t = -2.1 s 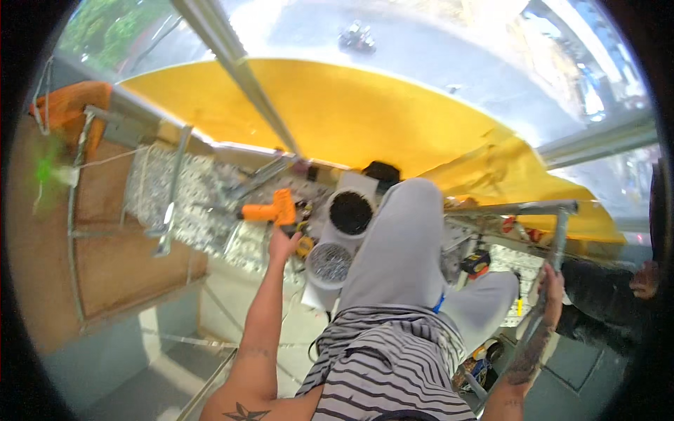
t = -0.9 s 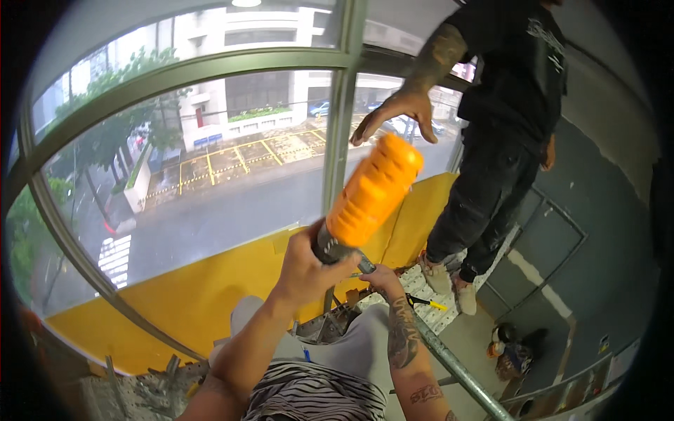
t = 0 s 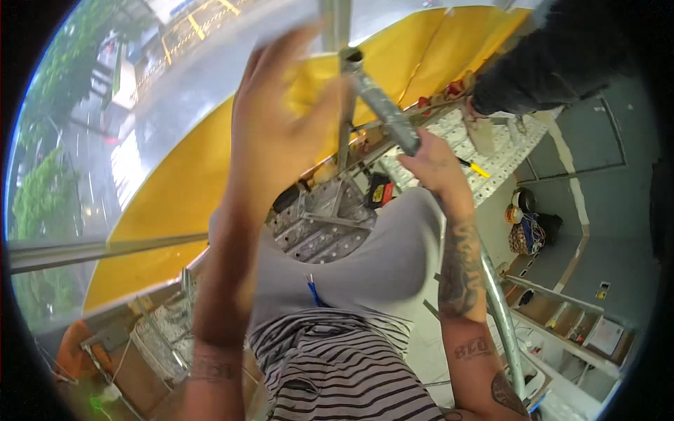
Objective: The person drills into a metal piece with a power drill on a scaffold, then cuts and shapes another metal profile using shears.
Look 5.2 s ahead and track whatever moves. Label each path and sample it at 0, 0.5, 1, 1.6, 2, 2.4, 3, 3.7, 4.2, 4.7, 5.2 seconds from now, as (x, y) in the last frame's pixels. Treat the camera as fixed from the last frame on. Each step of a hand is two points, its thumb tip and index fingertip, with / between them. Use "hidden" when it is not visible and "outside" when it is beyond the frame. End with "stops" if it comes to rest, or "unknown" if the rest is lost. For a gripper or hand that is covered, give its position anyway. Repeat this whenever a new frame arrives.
galvanized metal profile piece: (335, 210) (335, 215) (295, 175) (240, 202) (248, 219) (217, 210) (188, 193) (167, 193) (156, 175) (166, 177) (174, 173)
left hand: (339, 99)/(319, 58) (336, 226)/(334, 208) (323, 198)/(321, 195) (242, 256)/(238, 233) (209, 201)/(223, 194) (172, 185)/(190, 177) (126, 178)/(133, 177) (100, 168)/(103, 164) (96, 139)/(100, 136) (104, 135)/(105, 130) (112, 137)/(112, 131)
right hand: (401, 153)/(413, 133) (415, 155)/(430, 139) (437, 140)/(455, 117) (271, 234)/(250, 219) (254, 245)/(241, 233) (188, 228)/(209, 234) (167, 209)/(195, 218) (147, 199)/(169, 216) (140, 168)/(171, 191) (149, 149)/(170, 177) (157, 133)/(168, 161)

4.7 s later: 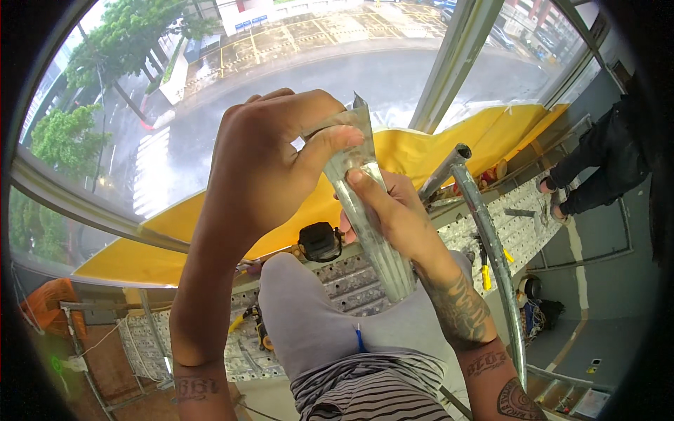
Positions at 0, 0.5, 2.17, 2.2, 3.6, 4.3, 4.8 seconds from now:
galvanized metal profile piece: (363, 200) (365, 199) (372, 202) (370, 203) (409, 221) (389, 205) (368, 211)
yellow-handled tin snips: (241, 318) (241, 318) hidden hidden (248, 311) (235, 320) (288, 258)
left hand: (340, 130)/(328, 123) (330, 135)/(325, 127) (278, 185)/(291, 171) (280, 188)/(291, 173) (263, 325)/(241, 306) (239, 335)/(230, 320) (276, 316)/(273, 285)
right hand: (352, 167)/(342, 198) (362, 157)/(338, 183) (367, 223)/(362, 171) (365, 223)/(359, 174) (398, 208)/(393, 207) (374, 192)/(370, 205) (355, 216)/(344, 200)

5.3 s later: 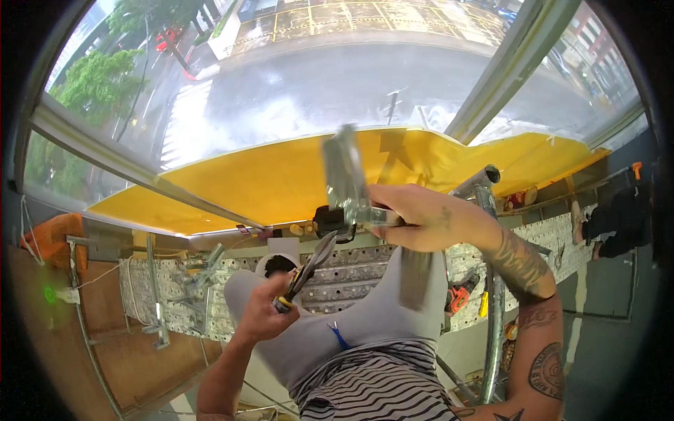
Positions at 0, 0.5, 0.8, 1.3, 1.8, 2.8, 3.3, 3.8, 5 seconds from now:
galvanized metal profile piece: (379, 214) (375, 221) (356, 244) (346, 244) (356, 256) (590, 273) (529, 236) (456, 212) (408, 244)
yellow-handled tin snips: (303, 274) (291, 254) (283, 266) (288, 272) (296, 287) (488, 252) (412, 229) (336, 202) (325, 236)
left hand: (293, 308)/(300, 277) (281, 285)/(279, 245) (267, 293)/(270, 253) (274, 309)/(272, 274) (279, 320)/(283, 296) (453, 289)/(474, 252) (372, 259)/(385, 226) (294, 231)/(313, 196) (299, 260)/(304, 236)
right hand: (371, 227)/(370, 202) (350, 242)/(366, 209) (321, 255)/(327, 241) (313, 247)/(311, 226) (326, 257)/(341, 255) (582, 260)/(581, 247) (505, 232)/(500, 233) (432, 203)/(432, 203) (377, 230)/(383, 227)

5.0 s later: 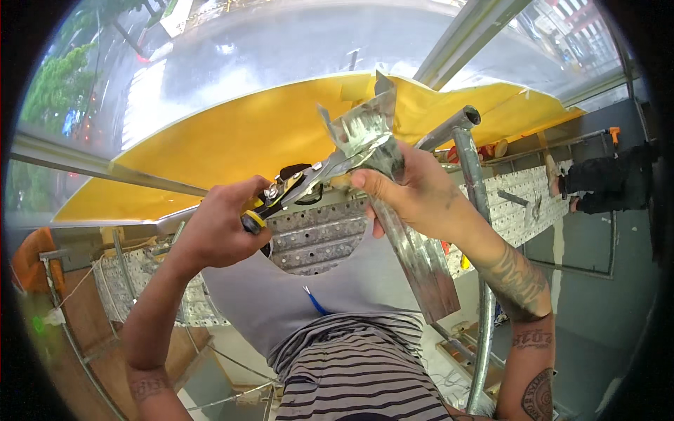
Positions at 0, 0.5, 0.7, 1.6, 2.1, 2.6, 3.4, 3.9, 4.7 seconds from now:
galvanized metal profile piece: (390, 189) (382, 189) (379, 187) (367, 196) (419, 243) (437, 267) (510, 257) (446, 243) (506, 195)
yellow-handled tin snips: (290, 191) (284, 190) (286, 188) (291, 197) (363, 264) (311, 298) (318, 240) hidden hidden
left hand: (263, 224)/(266, 194) (257, 224)/(256, 199) (259, 222)/(258, 201) (268, 224)/(267, 199) (371, 286)/(360, 294) (317, 307)/(323, 313) (342, 250)/(319, 224) (410, 250)/(426, 229) (425, 239)/(460, 180)
right hand: (351, 174)/(356, 172) (342, 173)/(351, 166) (345, 171)/(353, 164) (336, 187)/(355, 178) (384, 242)/(406, 243) (390, 261)/(400, 254) (538, 236)/(546, 198) (447, 204)/(474, 179) (533, 182)/(515, 138)

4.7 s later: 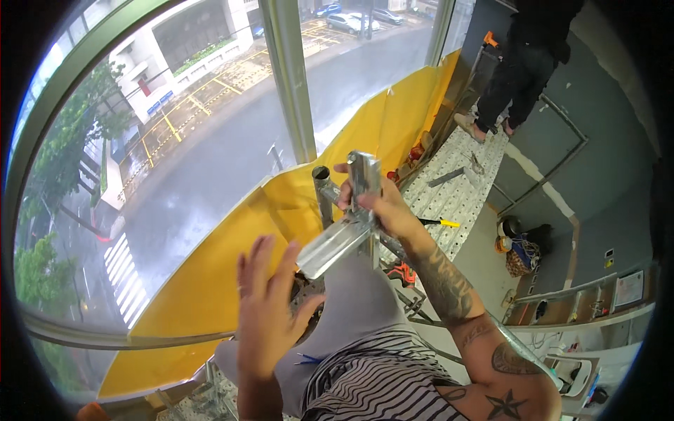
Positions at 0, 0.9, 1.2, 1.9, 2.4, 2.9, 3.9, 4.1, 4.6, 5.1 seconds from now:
galvanized metal profile piece: (353, 216) (348, 141) (347, 124) (351, 183) (350, 198) (347, 205) (317, 129) (319, 128) (325, 145) (276, 161)
yellow-handled tin snips: hidden (323, 314) (317, 318) (270, 247) (266, 248) (258, 244) (267, 301) (264, 302) (267, 299) (208, 259)
left hand: (301, 289)/(284, 246) (327, 320)/(307, 306) (325, 326)/(304, 307) (253, 286)/(245, 242) (246, 285)/(240, 238) (235, 285)/(228, 242) (280, 313)/(286, 308) (277, 313)/(277, 309) (281, 314)/(277, 305) (209, 289)/(189, 252)
right hand: (356, 193)/(338, 169) (348, 162)/(357, 133) (362, 142)/(360, 108) (380, 190)/(355, 157) (382, 201)/(360, 166) (378, 212)/(355, 170) (313, 68)/(312, 57) (310, 70)/(308, 57) (323, 57)/(295, 66) (254, 178)/(274, 158)

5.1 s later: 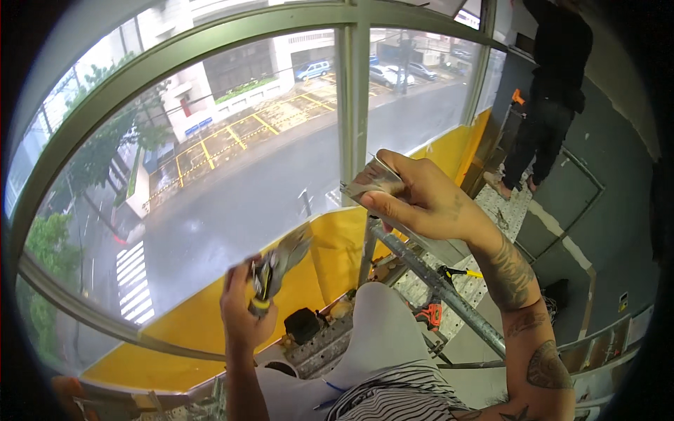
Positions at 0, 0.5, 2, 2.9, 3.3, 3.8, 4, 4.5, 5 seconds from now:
galvanized metal profile piece: (381, 187) (365, 203) (348, 218) (337, 219) (361, 232) (374, 251) (375, 259) (437, 174) (474, 149)
yellow-handled tin snips: (274, 269) (301, 254) (305, 260) (304, 271) (303, 275) (309, 278) (312, 282) (319, 315) (330, 343)
left hand: (266, 298)/(257, 260) (289, 292)/(272, 251) (298, 292)/(283, 258) (305, 303)/(292, 277) (288, 306)/(280, 268) (290, 305)/(287, 269) (289, 304)/(290, 267) (316, 332)/(305, 328) (338, 354)/(321, 338)
right hand: (368, 195)/(375, 186) (343, 227)/(367, 215) (332, 242)/(348, 225) (337, 235)/(350, 219) (363, 253)/(375, 232) (385, 270)/(386, 252) (384, 275)/(388, 251) (444, 191)/(443, 182) (519, 163)/(509, 149)

